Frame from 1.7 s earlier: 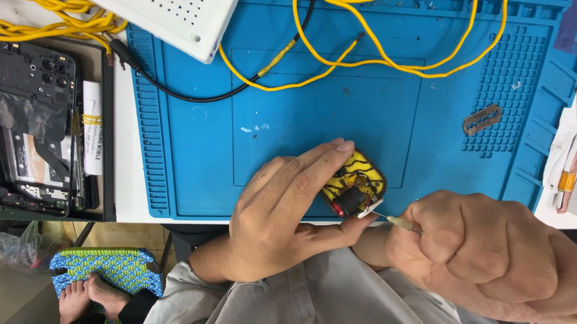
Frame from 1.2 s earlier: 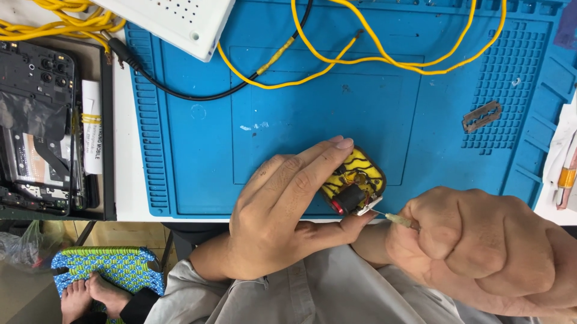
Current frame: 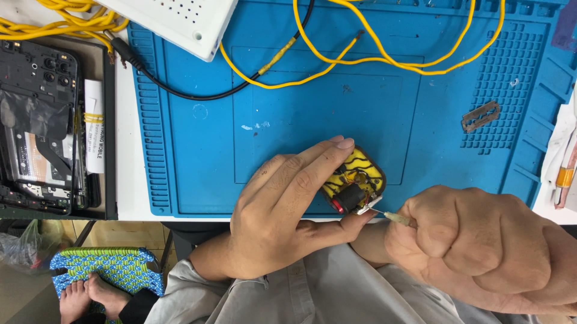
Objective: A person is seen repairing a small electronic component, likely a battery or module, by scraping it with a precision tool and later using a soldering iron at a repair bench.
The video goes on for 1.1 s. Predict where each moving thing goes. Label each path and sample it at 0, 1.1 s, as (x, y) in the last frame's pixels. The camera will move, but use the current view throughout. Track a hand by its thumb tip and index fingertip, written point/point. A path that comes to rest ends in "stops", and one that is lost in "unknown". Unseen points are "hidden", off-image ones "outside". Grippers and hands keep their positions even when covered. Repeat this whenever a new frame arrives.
right hand: (574, 299)/(520, 286) outside/(524, 282)

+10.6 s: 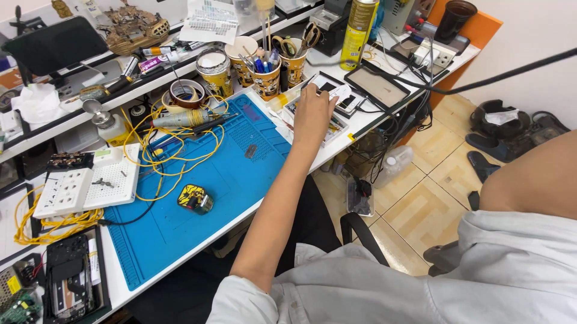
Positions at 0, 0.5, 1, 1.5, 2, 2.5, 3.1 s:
black and yellow soldering iron: hidden (412, 186) (252, 223) (251, 233) (224, 249) (208, 248) (231, 251)
left hand: (334, 98)/(325, 102) (274, 209)/(271, 200) (240, 261)/(242, 233) (262, 258)/(245, 226) (243, 255)/(235, 245) (226, 251)/(214, 250) (251, 261)/(232, 259)

